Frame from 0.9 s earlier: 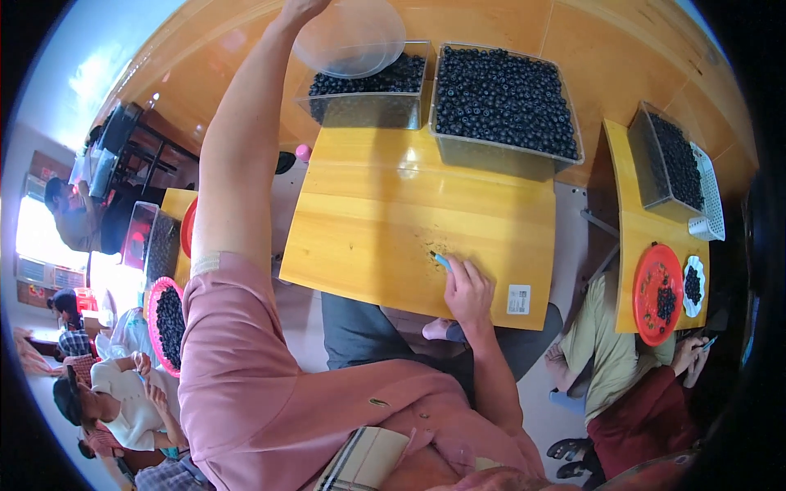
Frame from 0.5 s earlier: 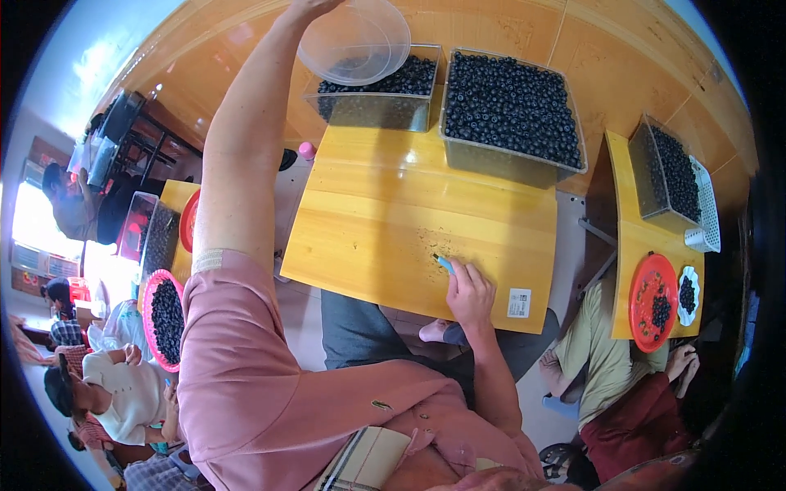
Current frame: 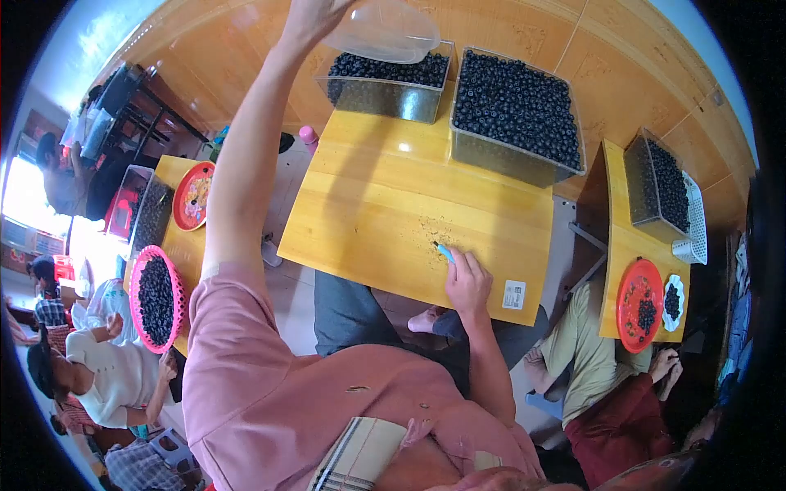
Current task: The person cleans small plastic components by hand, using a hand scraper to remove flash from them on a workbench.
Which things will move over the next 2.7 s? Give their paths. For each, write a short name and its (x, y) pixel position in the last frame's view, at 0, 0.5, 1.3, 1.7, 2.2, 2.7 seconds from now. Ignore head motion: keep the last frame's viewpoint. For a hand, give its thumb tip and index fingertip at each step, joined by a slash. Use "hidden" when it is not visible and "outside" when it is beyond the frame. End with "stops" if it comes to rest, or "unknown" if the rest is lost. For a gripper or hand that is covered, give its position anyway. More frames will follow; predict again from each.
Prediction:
clear round plastic bowl: (382, 31) (391, 154) stops
blue hand scraper: (446, 254) (454, 251) (409, 237) (344, 216) (350, 218) (358, 219)
left hand: outside/(343, 8) (401, 202)/(385, 194) (413, 263)/(412, 255) (354, 227)/(358, 233) (358, 228)/(362, 234) (364, 228)/(364, 236)
right hand: (453, 259)/(452, 249) (457, 259)/(457, 246) (404, 251)/(408, 236) (533, 127)/(555, 104) (507, 112)/(518, 103) (520, 98)/(520, 89)

